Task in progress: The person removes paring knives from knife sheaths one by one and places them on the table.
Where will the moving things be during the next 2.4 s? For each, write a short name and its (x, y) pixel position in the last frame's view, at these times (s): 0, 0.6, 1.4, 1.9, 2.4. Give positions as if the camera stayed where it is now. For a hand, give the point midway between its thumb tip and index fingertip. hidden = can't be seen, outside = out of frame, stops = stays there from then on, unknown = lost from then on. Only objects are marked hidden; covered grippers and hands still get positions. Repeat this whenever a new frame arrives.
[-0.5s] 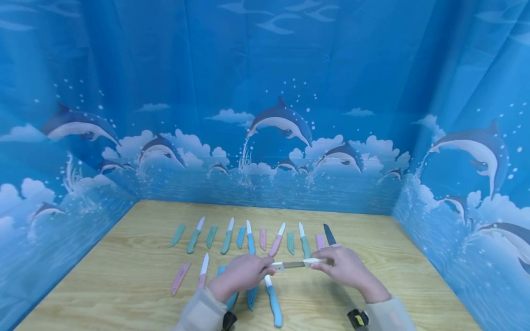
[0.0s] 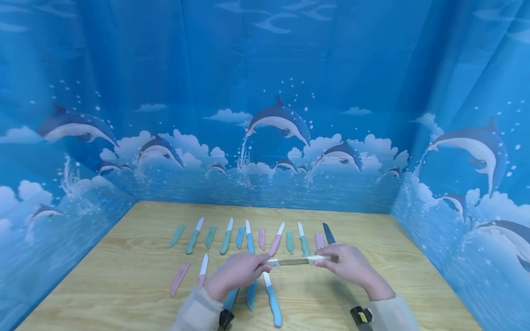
cream-handled paring knife: (313, 259) (320, 248) (312, 286) (313, 291) hidden
cream knife sheath: (271, 263) (263, 257) (288, 266) (285, 282) hidden
left hand: (270, 266) (265, 266) (291, 273) (287, 272) unknown
right hand: (314, 259) (321, 248) (312, 290) (312, 296) unknown

